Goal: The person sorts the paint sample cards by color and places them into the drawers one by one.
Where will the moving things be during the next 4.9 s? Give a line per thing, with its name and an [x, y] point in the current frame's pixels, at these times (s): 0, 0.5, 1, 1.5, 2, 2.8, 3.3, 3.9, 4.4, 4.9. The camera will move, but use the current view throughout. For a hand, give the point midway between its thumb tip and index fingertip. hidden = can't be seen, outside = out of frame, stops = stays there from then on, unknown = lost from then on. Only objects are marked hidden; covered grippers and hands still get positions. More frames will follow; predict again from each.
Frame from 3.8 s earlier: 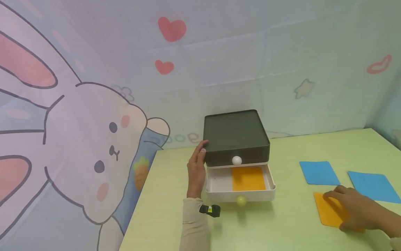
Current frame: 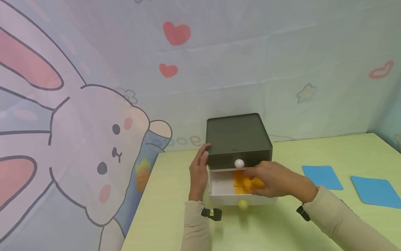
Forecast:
white drawer with yellow-green knob: [242, 192] [242, 191] [241, 183] [240, 177] stops
yellow-green drawer with dark knob: hidden hidden hidden [237, 189] [237, 189] [240, 190] [243, 199] [246, 199] stops
right hand: [244, 182] [241, 202] [239, 187] [237, 177] [234, 187] [236, 193] [239, 210] [241, 215] [280, 185] [305, 170]

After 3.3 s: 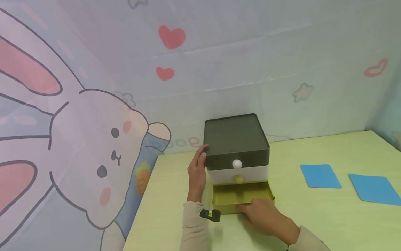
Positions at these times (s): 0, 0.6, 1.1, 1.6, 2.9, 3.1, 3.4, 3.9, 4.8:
blue paint sample card: [321, 176] [321, 176] [321, 176] [319, 173] [320, 181] [319, 181] [317, 180] [313, 181] [306, 183]
right hand: [238, 210] [240, 215] [279, 185] [304, 169] [306, 176] [306, 176] [305, 175] [301, 177] [294, 178]

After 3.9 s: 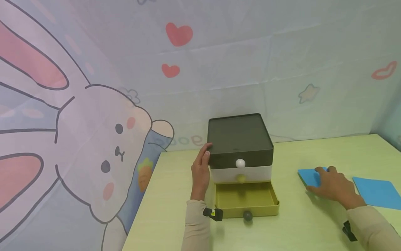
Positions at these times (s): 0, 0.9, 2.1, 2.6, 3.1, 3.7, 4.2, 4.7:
blue paint sample card: [316, 179] [309, 181] [298, 186] [288, 191] [273, 202] [256, 202] [253, 200] [250, 193]
right hand: [304, 175] [297, 176] [288, 185] [279, 190] [267, 201] [252, 203] [250, 200] [253, 194]

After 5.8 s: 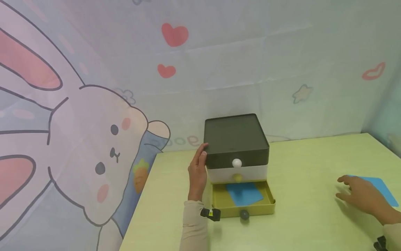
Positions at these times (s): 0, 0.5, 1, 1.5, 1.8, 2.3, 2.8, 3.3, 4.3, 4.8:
blue paint sample card: [375, 190] [367, 191] [361, 192] [353, 190] [346, 189] [337, 187] [330, 185] [326, 186] [302, 190] [285, 194]

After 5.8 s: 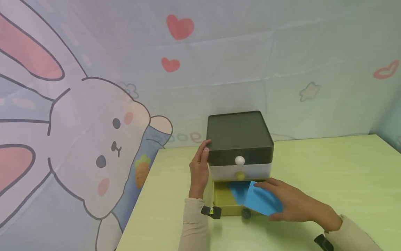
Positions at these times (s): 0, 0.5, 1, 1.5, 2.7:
yellow-green drawer with dark knob: [244, 199] [244, 199] [244, 199] [245, 199] [244, 187]
blue paint sample card: [264, 199] [250, 201] [250, 194] [252, 187] [252, 187]
right hand: [256, 196] [243, 196] [244, 197] [242, 216] [239, 196]

